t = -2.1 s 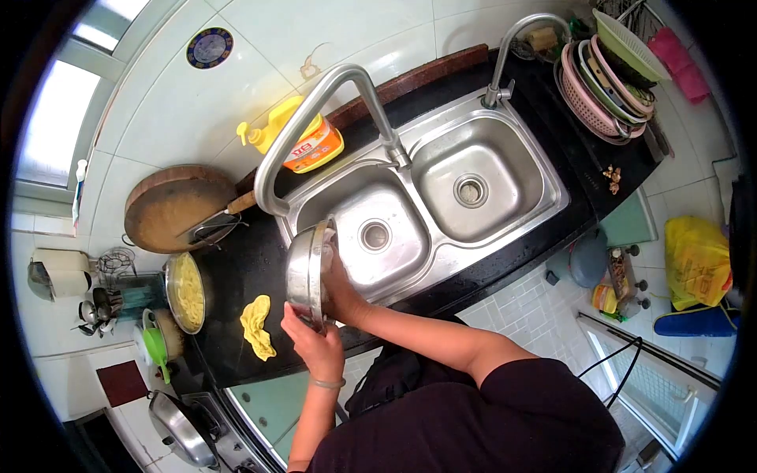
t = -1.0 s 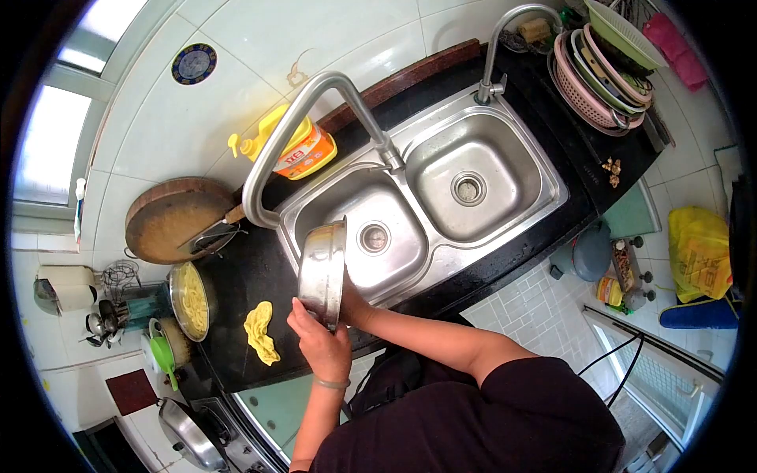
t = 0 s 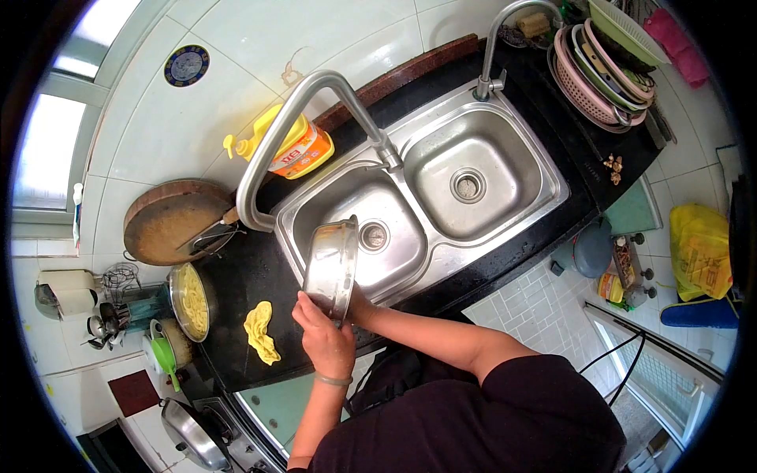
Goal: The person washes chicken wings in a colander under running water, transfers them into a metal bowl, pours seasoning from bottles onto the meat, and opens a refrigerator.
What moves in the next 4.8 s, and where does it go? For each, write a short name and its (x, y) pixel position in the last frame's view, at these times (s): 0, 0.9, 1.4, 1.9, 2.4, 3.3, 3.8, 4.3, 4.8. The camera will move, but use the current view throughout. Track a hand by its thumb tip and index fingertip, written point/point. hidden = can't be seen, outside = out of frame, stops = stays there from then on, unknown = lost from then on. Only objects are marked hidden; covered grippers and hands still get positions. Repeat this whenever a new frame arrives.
metal bowl of chicken wings: (332, 270) (322, 279) (293, 369) (233, 377) (227, 361) stops
glass cruet with red lid: hidden hidden hidden hidden hidden (278, 354) (284, 340) (285, 357) (245, 444)
left hand: (339, 320)/(299, 292) (330, 319)/(324, 300) (311, 398)/(307, 379) (278, 443)/(279, 433) (393, 452)/(394, 449) (386, 411)/(384, 413) (375, 412)/(370, 414) (373, 414)/(368, 415) (382, 438)/(383, 436)
right hand: (312, 298)/(313, 285) (336, 289)/(315, 254) (314, 376)/(302, 350) (246, 387)/(237, 369) (238, 375)/(231, 368) (315, 367)/(321, 362) (287, 334)/(292, 327) (291, 343)/(294, 345) (253, 423)/(267, 427)

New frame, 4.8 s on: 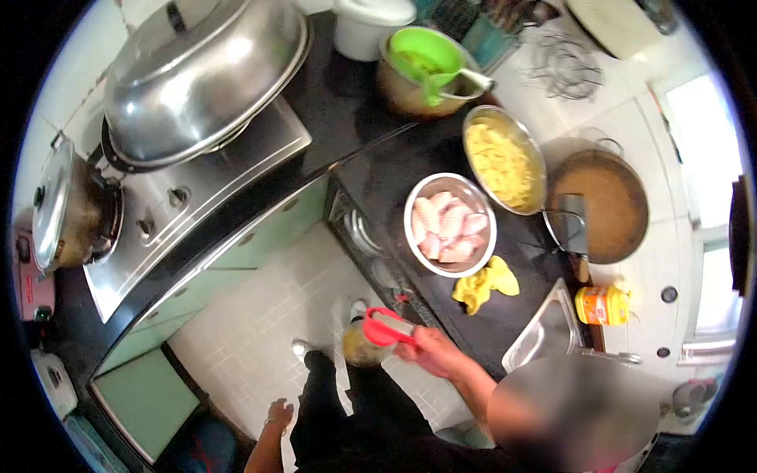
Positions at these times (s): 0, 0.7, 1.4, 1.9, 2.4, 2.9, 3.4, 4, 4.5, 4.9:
glass cruet with red lid: (373, 337) (576, 227) (576, 217) (440, 316) (328, 261) (349, 215) (350, 218) (350, 218) (350, 218) hidden
dark soy sauce bottle with red handle: (397, 290) (397, 290) (397, 290) (397, 290) (397, 290) (397, 290) (397, 290) (397, 290) (374, 315) (348, 340)
red bottle cap: hidden hidden hidden hidden hidden hidden hidden hidden (401, 317) (374, 341)
left hand: (292, 405)/(284, 399) (294, 394)/(294, 392) (300, 389)/(300, 387) (307, 392)/(306, 390) (330, 395)/(310, 386) (324, 383)/(304, 373) (326, 389)/(309, 382) (326, 393)/(310, 386) (325, 383)/(316, 371) (355, 372)/(352, 366)
right hand: (418, 331)/(412, 353) (541, 263)/(558, 254) (597, 230)/(584, 244) (498, 312)/(473, 310) (344, 256)/(341, 263) (359, 218)/(357, 216) (354, 320)/(355, 323) (414, 294)/(411, 296) (384, 322)/(383, 323) (362, 372)/(353, 358)

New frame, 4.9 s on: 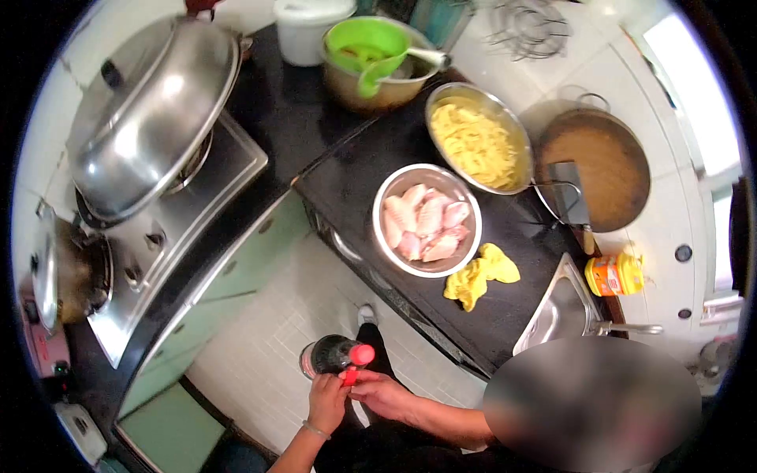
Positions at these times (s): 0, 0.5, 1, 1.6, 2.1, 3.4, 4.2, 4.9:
dark soy sauce bottle with red handle: (332, 357) (411, 362) (427, 326) (412, 290) (435, 299) (404, 283) (426, 316) (310, 363)
red bottle cap: (363, 354) (445, 354) hidden hidden hidden hidden (495, 269) (351, 350)
left hand: (349, 387)/(345, 381) (399, 380)/(390, 373) (447, 300)/(427, 285) (443, 251)/(422, 249) (456, 271)/(438, 263) (430, 242)/(411, 241) (430, 311)/(415, 293) (337, 373)/(319, 357)
right hand: (355, 387)/(344, 374) (431, 360)/(451, 347) (537, 275)/(544, 253) (537, 279)/(542, 262) (536, 282)/(541, 266) (527, 280)/(530, 263) (492, 288)/(496, 257) (350, 364)/(352, 339)

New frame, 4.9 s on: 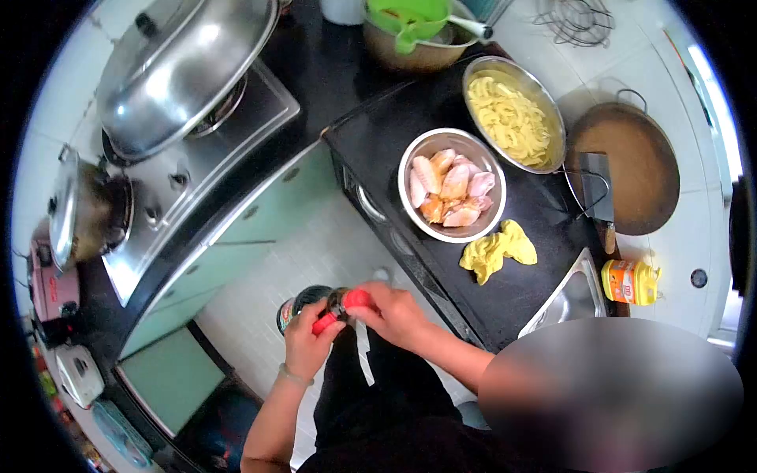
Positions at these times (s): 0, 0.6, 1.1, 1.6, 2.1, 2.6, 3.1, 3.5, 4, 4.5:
dark soy sauce bottle with red handle: (313, 309) (375, 294) (423, 262) hidden hidden hidden hidden hidden hidden hidden
red bottle cap: (357, 300) (412, 295) hidden hidden hidden hidden hidden hidden hidden hidden
left hand: (340, 324)/(325, 305) (377, 329)/(369, 306) (317, 408)/(312, 404) (315, 411)/(317, 410) outside outside outside outside outside outside
right hand: (353, 315)/(360, 290) (383, 304)/(378, 303) (427, 269)/(426, 266) (388, 326)/(388, 327) (362, 384)/(353, 379) outside outside outside outside outside

